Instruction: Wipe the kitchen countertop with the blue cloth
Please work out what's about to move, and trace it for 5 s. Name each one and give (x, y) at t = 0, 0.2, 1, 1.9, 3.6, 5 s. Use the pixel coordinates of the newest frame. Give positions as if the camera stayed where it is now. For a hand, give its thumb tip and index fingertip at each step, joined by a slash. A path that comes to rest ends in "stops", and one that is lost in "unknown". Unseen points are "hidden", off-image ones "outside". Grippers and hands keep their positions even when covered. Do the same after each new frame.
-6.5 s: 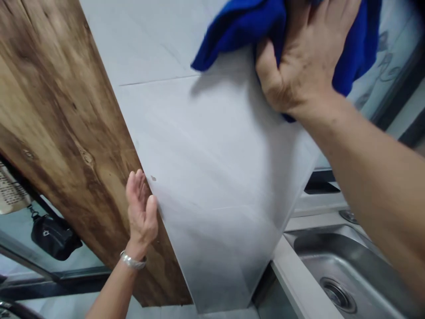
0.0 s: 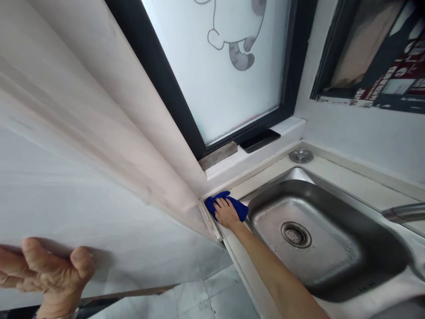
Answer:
blue cloth: (226, 206) (230, 212) outside outside outside hidden
right hand: (216, 213)/(214, 205) (220, 220)/(217, 211) outside/(265, 308) outside outside unknown

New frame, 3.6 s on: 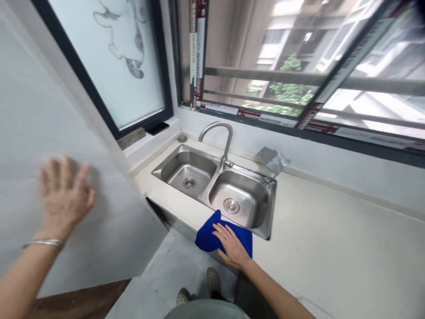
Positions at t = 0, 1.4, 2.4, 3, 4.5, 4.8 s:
blue cloth: (222, 237) (299, 241) (277, 230) (286, 199) (311, 208) (304, 194)
left hand: (108, 194)/(106, 173) (198, 204)/(193, 197) stops
right hand: (221, 250)/(212, 234) (285, 237)/(292, 227) (273, 238)/(262, 227) (278, 201)/(271, 197) (302, 206)/(301, 196) (295, 191)/(295, 184)

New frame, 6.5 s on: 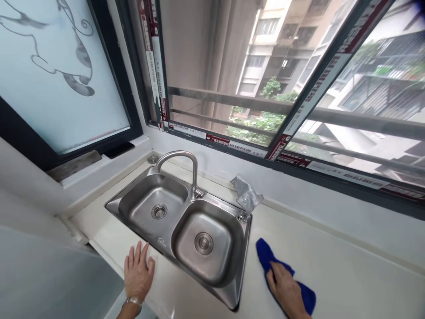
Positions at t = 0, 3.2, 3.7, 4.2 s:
blue cloth: (284, 275) hidden (294, 300) (299, 291)

